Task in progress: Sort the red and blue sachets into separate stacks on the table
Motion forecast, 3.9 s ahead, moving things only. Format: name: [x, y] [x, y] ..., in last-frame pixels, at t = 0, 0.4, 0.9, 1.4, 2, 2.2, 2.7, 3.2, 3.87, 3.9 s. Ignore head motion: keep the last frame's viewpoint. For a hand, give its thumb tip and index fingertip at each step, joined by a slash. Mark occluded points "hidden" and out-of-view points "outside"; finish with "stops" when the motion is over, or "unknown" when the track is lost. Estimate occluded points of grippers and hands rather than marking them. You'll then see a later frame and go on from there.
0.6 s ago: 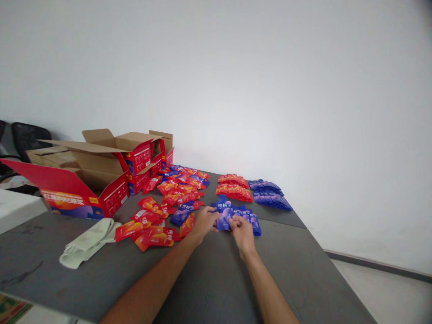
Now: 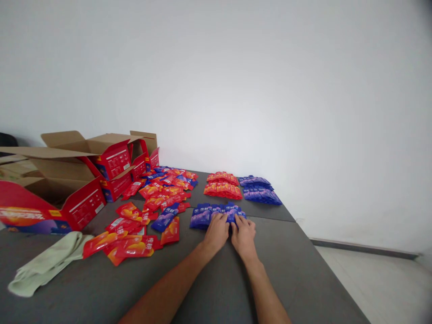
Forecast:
blue sachet: [164, 219] [164, 219] [164, 219] [172, 213] [176, 211] [185, 210] [204, 212] [218, 213] stops
left hand: [227, 223]/[230, 216] [226, 226]/[230, 219] [201, 224]/[204, 218] [168, 219]/[166, 212] [174, 215]/[165, 201] [178, 214]/[172, 201] [196, 220]/[200, 213] [214, 221]/[222, 218] [212, 227]/[222, 220] [213, 227]/[221, 220]
right hand: [235, 224]/[235, 215] [234, 228]/[233, 220] [220, 229]/[216, 219] [185, 229]/[180, 222] [185, 228]/[181, 221] [184, 227]/[185, 216] [203, 223]/[205, 212] [222, 224]/[221, 215] [221, 227]/[220, 216] [221, 227]/[220, 216]

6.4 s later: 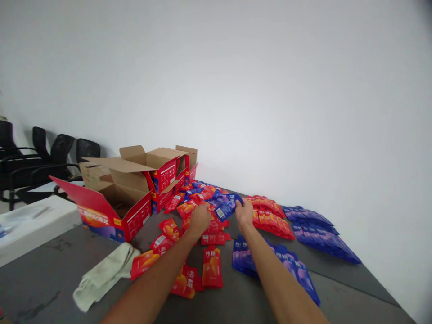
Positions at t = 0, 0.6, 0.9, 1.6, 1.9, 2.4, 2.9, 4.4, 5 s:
blue sachet: [232, 202] [234, 272] [229, 278] [251, 275] [252, 283] [261, 282] [264, 274] [257, 279] [249, 314]
blue sachet: [223, 212] [250, 322] outside stops
left hand: [205, 215]/[209, 210] [235, 258]/[236, 263] [232, 266]/[236, 264] [248, 270]/[245, 276] [246, 269]/[242, 280] [250, 273]/[246, 282] [253, 275]/[248, 285] [262, 285]/[255, 293] [253, 274]/[248, 286]
right hand: [238, 202]/[235, 201] [249, 262]/[248, 257] [252, 275]/[249, 284] [259, 284]/[259, 297] [262, 283]/[264, 299] [271, 282]/[274, 297] [270, 283]/[277, 301] [267, 285]/[274, 304] [257, 289]/[270, 310]

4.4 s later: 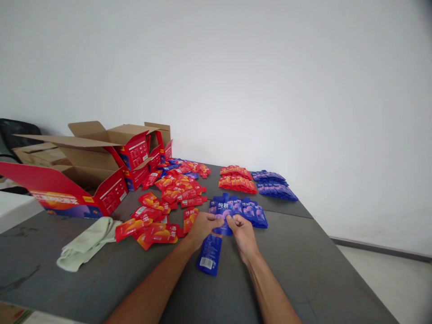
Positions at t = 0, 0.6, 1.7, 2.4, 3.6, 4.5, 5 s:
blue sachet: [223, 216] [217, 237] [226, 208] [228, 208] hidden hidden hidden
blue sachet: [209, 255] [209, 255] [209, 255] [209, 255] [211, 253] [215, 210] [218, 207]
left hand: [225, 218]/[222, 225] [220, 213]/[217, 222] [221, 218]/[221, 203] [222, 211]/[229, 208] [215, 231]/[215, 230] [217, 216]/[216, 217] [218, 222]/[217, 216]
right hand: [229, 217]/[234, 228] [222, 221]/[231, 232] [231, 216]/[233, 210] [235, 220]/[233, 210] [229, 220]/[224, 218] [223, 220]/[226, 228] [224, 220]/[225, 227]

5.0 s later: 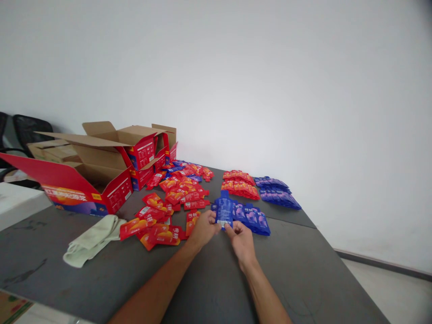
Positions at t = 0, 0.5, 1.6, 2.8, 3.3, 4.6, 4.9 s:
blue sachet: [224, 211] [224, 213] [237, 219] [246, 214] hidden hidden hidden
row of overlapping blue sachets: [242, 215] [242, 215] [242, 215] [243, 214] [239, 214] [261, 214] [275, 217]
right hand: [227, 224]/[228, 232] [222, 232]/[224, 223] [245, 217]/[244, 215] [248, 225]/[252, 212] [245, 229]/[251, 213] [268, 228]/[271, 215] [283, 230]/[285, 217]

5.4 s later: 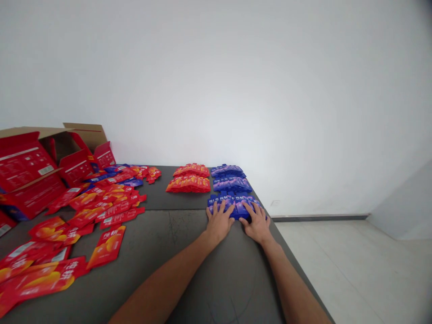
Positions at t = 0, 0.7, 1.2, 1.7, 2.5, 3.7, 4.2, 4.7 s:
red sachet: [107, 247] [107, 247] [107, 247] [107, 247] [107, 247] [153, 236] [143, 224] [146, 228]
left hand: [233, 220]/[234, 205] [235, 217]/[235, 199] [238, 219]/[234, 200] [232, 224]/[227, 202] [144, 245]/[141, 219] [138, 242]/[141, 237] [130, 235]/[133, 231] [136, 252]/[139, 244]
right hand: [242, 217]/[245, 202] [245, 215]/[249, 199] [245, 214]/[250, 199] [238, 218]/[244, 199] [157, 243]/[164, 215] [151, 242]/[155, 234] [133, 244]/[141, 245] [128, 245]/[133, 255]

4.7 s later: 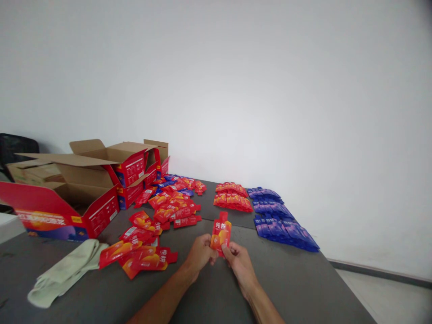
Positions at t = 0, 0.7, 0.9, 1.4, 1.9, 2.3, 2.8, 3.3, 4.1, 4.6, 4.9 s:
red sachet: [221, 234] [226, 256] [225, 262] [228, 239] [233, 227] stops
red sachet: [186, 221] [186, 221] [186, 221] [186, 221] [186, 221] [185, 221] [202, 234] [208, 228] [216, 230] [225, 228] [225, 227]
left hand: [219, 253]/[219, 246] [225, 260]/[227, 260] [224, 263]/[226, 266] [224, 251]/[225, 247] [230, 236]/[232, 237] [206, 232]/[203, 221] [197, 238]/[200, 229] [206, 231]/[208, 235] [215, 240]/[209, 234] [223, 233]/[222, 226] [224, 236]/[225, 237]
right hand: [224, 244]/[221, 254] [232, 241]/[230, 247] [232, 240]/[229, 246] [235, 240]/[241, 230] [236, 247]/[232, 234] [233, 247]/[232, 233] [225, 249]/[222, 236] [223, 243]/[222, 235] [222, 240]/[220, 244] [234, 247]/[233, 232] [232, 244]/[231, 232]

